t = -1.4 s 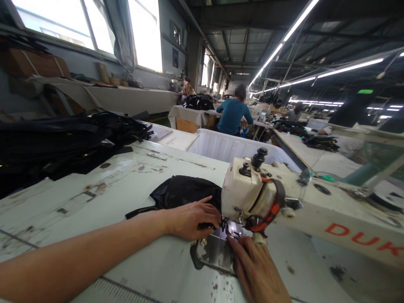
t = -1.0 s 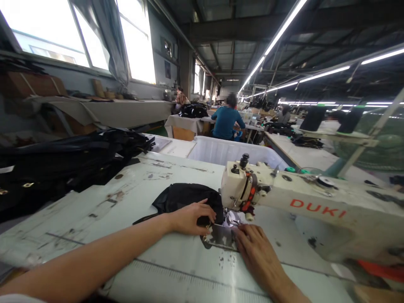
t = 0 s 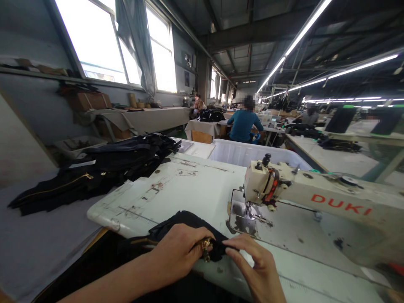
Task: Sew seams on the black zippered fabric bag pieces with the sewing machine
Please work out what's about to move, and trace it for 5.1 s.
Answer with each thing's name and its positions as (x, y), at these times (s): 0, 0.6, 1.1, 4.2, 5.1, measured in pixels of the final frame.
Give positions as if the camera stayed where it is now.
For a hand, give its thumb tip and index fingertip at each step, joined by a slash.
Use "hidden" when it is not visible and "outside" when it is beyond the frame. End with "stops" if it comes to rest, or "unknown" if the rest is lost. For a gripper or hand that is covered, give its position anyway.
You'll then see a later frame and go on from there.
black zippered fabric bag piece: (186, 231) (190, 230) (225, 257) (211, 280) (214, 288)
left hand: (207, 244)/(216, 249) (209, 241)/(220, 237) (227, 251)/(228, 234) (217, 255)/(218, 254) (220, 261)/(224, 263)
right hand: (229, 251)/(224, 247) (243, 241)/(240, 228) (243, 246)/(236, 227) (234, 272)/(228, 268) (236, 270)/(226, 267)

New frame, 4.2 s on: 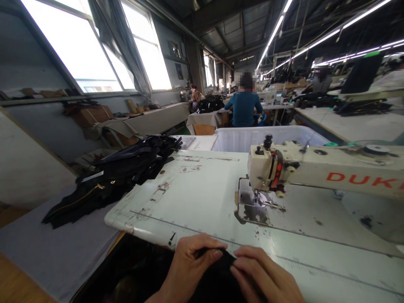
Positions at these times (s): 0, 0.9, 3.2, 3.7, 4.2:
black zippered fabric bag piece: (218, 278) (221, 285) (203, 287) (202, 295) outside
left hand: (222, 251)/(224, 249) (226, 258)/(230, 259) (211, 256)/(217, 261) (215, 264)/(218, 266) (222, 271)/(222, 263)

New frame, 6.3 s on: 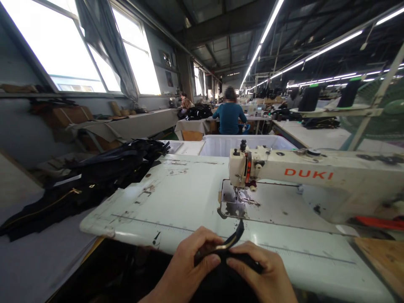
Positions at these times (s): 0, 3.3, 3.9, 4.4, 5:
black zippered fabric bag piece: (221, 278) (219, 291) (219, 289) stops
left hand: (220, 253)/(220, 252) (223, 259)/(218, 266) (223, 258)/(217, 265) (221, 255)/(217, 261) (220, 253)/(216, 259)
right hand: (227, 260)/(227, 257) (242, 258)/(238, 262) (242, 261)/(233, 263) (235, 259)/(231, 260) (236, 255)/(231, 257)

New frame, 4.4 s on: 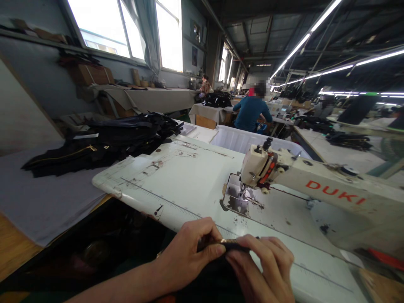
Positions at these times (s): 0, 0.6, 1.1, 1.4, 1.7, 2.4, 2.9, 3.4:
black zippered fabric bag piece: (218, 276) (219, 275) (220, 274) (220, 274) (220, 275) (208, 268) (218, 258) (221, 253)
left hand: (224, 246)/(218, 250) (224, 244)/(218, 249) (225, 243)/(219, 248) (224, 244)/(218, 249) (223, 245)/(219, 250) (217, 242)/(213, 244) (228, 231)/(222, 235) (229, 234)/(220, 236)
right hand: (239, 255)/(235, 254) (240, 251)/(236, 252) (245, 249)/(238, 250) (240, 246)/(238, 248) (237, 245)/(235, 244) (232, 243)/(230, 249) (240, 243)/(235, 238) (238, 237)/(231, 236)

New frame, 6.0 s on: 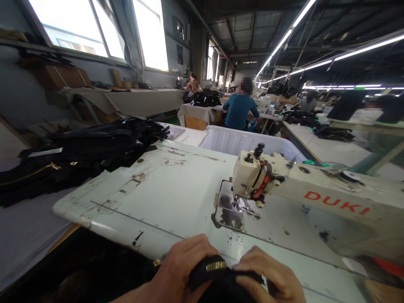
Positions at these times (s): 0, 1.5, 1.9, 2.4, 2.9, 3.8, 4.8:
black zippered fabric bag piece: (221, 284) (199, 203) (200, 204) (214, 218) (210, 222) (213, 227) (218, 227)
left hand: (222, 273)/(221, 277) (201, 218)/(202, 222) (201, 225)/(204, 229) (218, 216)/(219, 225) (210, 231)/(219, 239) (219, 238)/(226, 243) (222, 242)/(232, 243)
right hand: (241, 279)/(235, 274) (228, 234)/(224, 230) (228, 233)/(224, 239) (217, 230)/(219, 231) (223, 233)/(230, 244) (229, 239)/(233, 248) (237, 246)/(239, 256)

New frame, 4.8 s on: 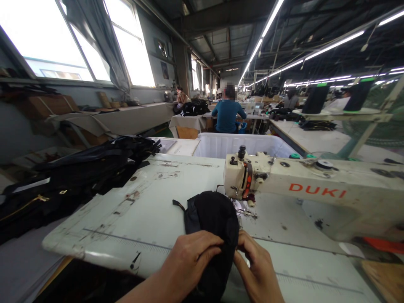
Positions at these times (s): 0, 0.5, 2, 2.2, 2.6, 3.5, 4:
left hand: (218, 248)/(227, 247) (215, 253)/(224, 254) (209, 215)/(215, 219) (212, 221)/(214, 211) (202, 223)/(211, 230) (198, 240)/(205, 225) (194, 236)/(202, 235)
right hand: (233, 250)/(236, 260) (232, 253)/(231, 261) (238, 234)/(234, 234) (241, 228)/(236, 226) (217, 244)/(222, 245) (218, 252)/(223, 255) (212, 255)/(217, 254)

